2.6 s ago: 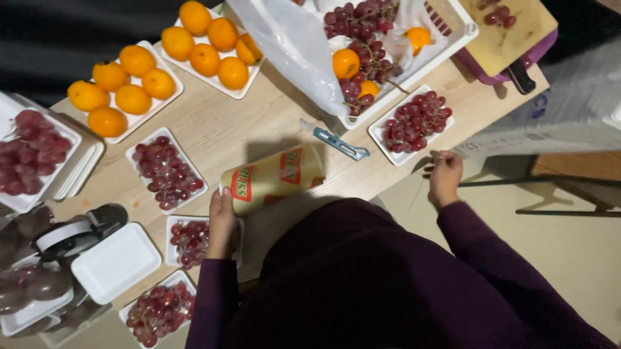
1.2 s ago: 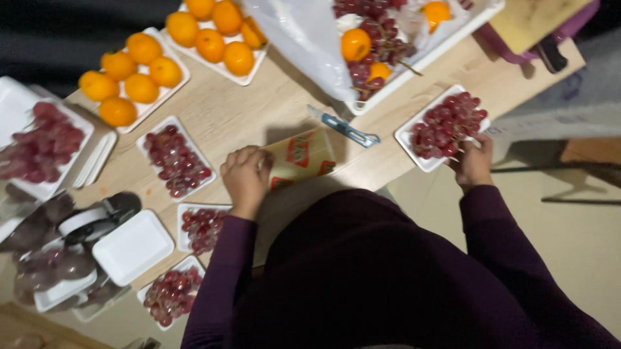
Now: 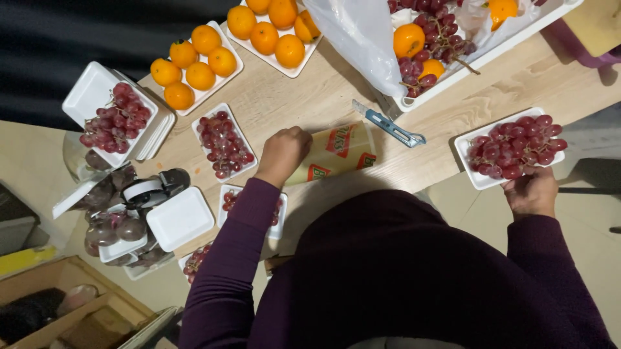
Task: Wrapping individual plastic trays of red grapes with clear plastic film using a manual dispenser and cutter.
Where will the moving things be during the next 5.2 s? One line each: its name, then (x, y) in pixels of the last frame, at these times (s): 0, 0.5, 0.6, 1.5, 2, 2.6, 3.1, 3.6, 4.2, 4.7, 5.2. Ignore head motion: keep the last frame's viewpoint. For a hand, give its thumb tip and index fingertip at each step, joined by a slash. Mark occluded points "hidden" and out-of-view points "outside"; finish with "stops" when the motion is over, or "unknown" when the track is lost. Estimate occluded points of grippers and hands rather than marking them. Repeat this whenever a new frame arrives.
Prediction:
roll of cling film with red labels: (328, 155) (328, 153) (327, 154) (319, 155) (318, 152) (321, 155) (324, 162) (324, 167) (324, 176) (327, 180) (327, 181)
white tray of red grapes: (509, 148) (538, 127) (536, 124) (524, 108) (510, 106) (510, 110) (507, 109) (489, 103) (455, 107) (380, 96) (318, 94)
left hand: (307, 141)/(302, 148) (294, 140)/(308, 150) (297, 135)/(306, 150) (348, 141)/(351, 142) (347, 140)/(349, 142) (360, 143)/(358, 136) (369, 148)/(363, 132) (343, 160)/(340, 163) (333, 150)/(326, 161) (333, 177)/(323, 169) (345, 181)/(336, 182)
right hand: (524, 171)/(530, 156) (555, 154)/(567, 147) (558, 153)/(569, 139) (559, 133)/(572, 130) (544, 129)/(555, 124) (541, 133)/(551, 114) (538, 138)/(554, 122) (523, 129)/(527, 97) (489, 119)/(492, 98) (411, 98)/(408, 77) (350, 85)/(330, 66)

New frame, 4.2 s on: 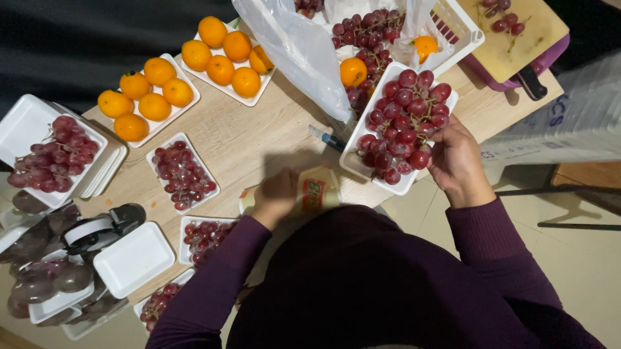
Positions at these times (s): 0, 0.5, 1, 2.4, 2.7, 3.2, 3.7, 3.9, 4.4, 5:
roll of cling film with red labels: (290, 198) (294, 201) (295, 201) (300, 209) stops
white tray of red grapes: (400, 127) (330, 122) (270, 124) (282, 169) (261, 140) (265, 168) (272, 171) stops
left hand: (297, 173)/(290, 184) (298, 199)/(288, 192) (311, 201)/(302, 203) (280, 130)/(284, 142) (294, 160)/(289, 161) (259, 91)/(258, 95) (260, 104)/(265, 110) (263, 103)/(267, 110) (261, 102)/(268, 109) (261, 107)/(271, 110)
right hand: (429, 135)/(428, 118) (362, 121)/(358, 103) (307, 111)/(287, 95) (287, 124)/(279, 128) (285, 134)/(275, 139) (290, 134)/(275, 139) (299, 145)/(287, 138) (295, 117)/(287, 121) (284, 85)/(285, 92) (252, 115)/(270, 125)

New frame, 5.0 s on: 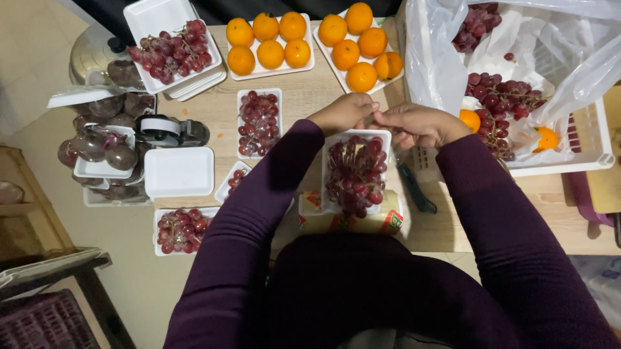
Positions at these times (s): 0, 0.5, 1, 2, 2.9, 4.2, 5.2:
roll of cling film with red labels: (350, 216) (350, 216) (350, 216) (350, 216) (350, 216) (350, 216) (369, 156)
white tray of red grapes: (355, 173) (355, 173) (355, 173) (355, 173) (357, 167) (362, 160) (367, 167)
left hand: (374, 108)/(378, 116) (366, 132)/(347, 125) (337, 104)/(342, 102) (347, 106)/(344, 104) (336, 130)/(343, 140) (333, 109)/(362, 124) (323, 109)/(347, 134)
right hand: (371, 113)/(380, 130) (365, 123)/(369, 137) (372, 121)/(373, 134) (373, 115)/(378, 129) (377, 137)/(368, 139) (385, 182)/(391, 174) (382, 135)/(389, 128)

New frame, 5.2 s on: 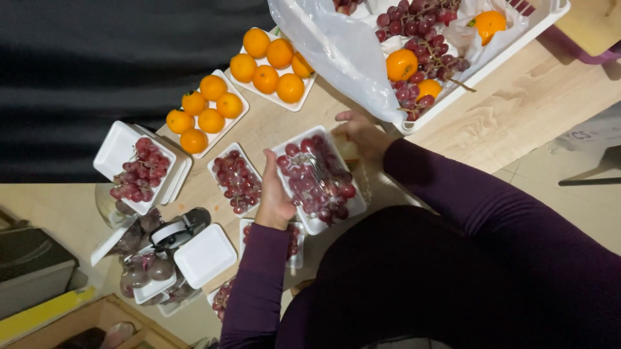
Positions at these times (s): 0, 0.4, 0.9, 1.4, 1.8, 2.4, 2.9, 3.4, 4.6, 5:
roll of cling film with red labels: (332, 155) (322, 148) (306, 143) (315, 150) stops
white tray of red grapes: (317, 179) (323, 189) (328, 187) (330, 189) (336, 202) (350, 206) (347, 202) (348, 199) (339, 207) (332, 205)
blue utility knife: (402, 146) (402, 146) (402, 146) (402, 146) (402, 146) (402, 146) (402, 146) (402, 146) (392, 143) (411, 156)
left hand: (260, 150)/(298, 152) (270, 164)/(300, 167) (282, 161)/(315, 162) (282, 161)/(314, 163) (292, 171)/(321, 178) (302, 177)/(333, 186) (298, 191)/(327, 182) (276, 212)/(315, 210) (312, 168)/(325, 170) (310, 165)/(329, 160)
right hand: (332, 130)/(337, 117) (329, 121)/(334, 112) (328, 110)/(334, 103) (375, 137)/(354, 161) (359, 130)/(321, 160) (335, 137)/(329, 162) (334, 144)/(330, 160) (331, 148)/(325, 160) (384, 158)/(383, 152) (417, 190)/(411, 161)

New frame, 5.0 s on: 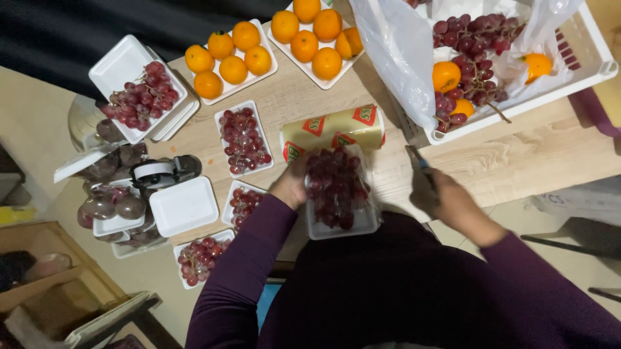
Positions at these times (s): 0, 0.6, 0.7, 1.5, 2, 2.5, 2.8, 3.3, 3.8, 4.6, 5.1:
white tray of red grapes: (340, 190) (337, 197) (336, 199) (331, 195) (328, 192) (322, 191) (320, 192) (320, 177) (354, 190) (355, 192) (358, 194)
blue utility knife: (423, 168) (378, 131) (378, 133) (403, 101) (384, 142) (335, 133) (325, 128) (377, 167) (420, 166) stops
left hand: (329, 145)/(348, 147) (324, 154)/(341, 161) (322, 154)/(338, 162) (323, 148)/(339, 157) (318, 143)/(333, 150) (310, 143)/(323, 150) (304, 133)/(323, 145) (284, 115)/(312, 129) (321, 128)/(340, 129) (309, 142)/(326, 138) (294, 152)/(349, 142)
right hand: (423, 200)/(425, 171) (400, 121)/(392, 122) (393, 119)/(388, 125) (435, 113)/(430, 102) (400, 124)/(393, 129) (341, 127)/(336, 127) (335, 130)/(321, 118) (377, 175)/(370, 155) (373, 130)/(353, 137) (371, 124)/(379, 130) (392, 127)/(387, 129)

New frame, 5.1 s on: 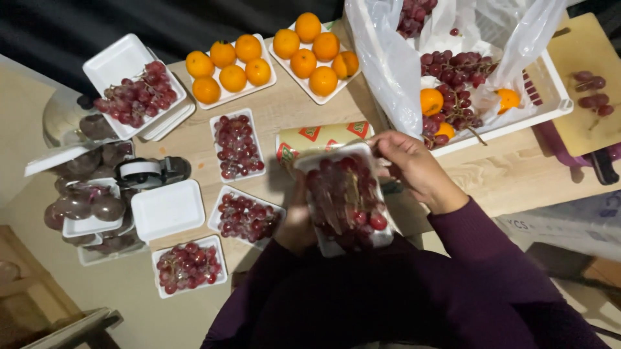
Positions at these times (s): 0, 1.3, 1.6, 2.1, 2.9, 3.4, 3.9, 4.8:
white tray of red grapes: (346, 200) (312, 179) (314, 179) (319, 183) (334, 195) (341, 205) (342, 203) (301, 170)
left hand: (290, 156)/(340, 150) (253, 160)/(304, 152) (253, 154)/(308, 148) (260, 161)/(311, 150) (280, 168)/(329, 165) (275, 172)/(330, 176) (285, 164)/(338, 165) (231, 160)/(285, 135)
right hand: (379, 140)/(374, 142) (367, 170)/(356, 166) (351, 179)/(350, 173) (370, 155)/(361, 160) (383, 143)/(378, 146) (382, 139)/(380, 139) (350, 158)/(344, 157) (353, 179)/(354, 170)

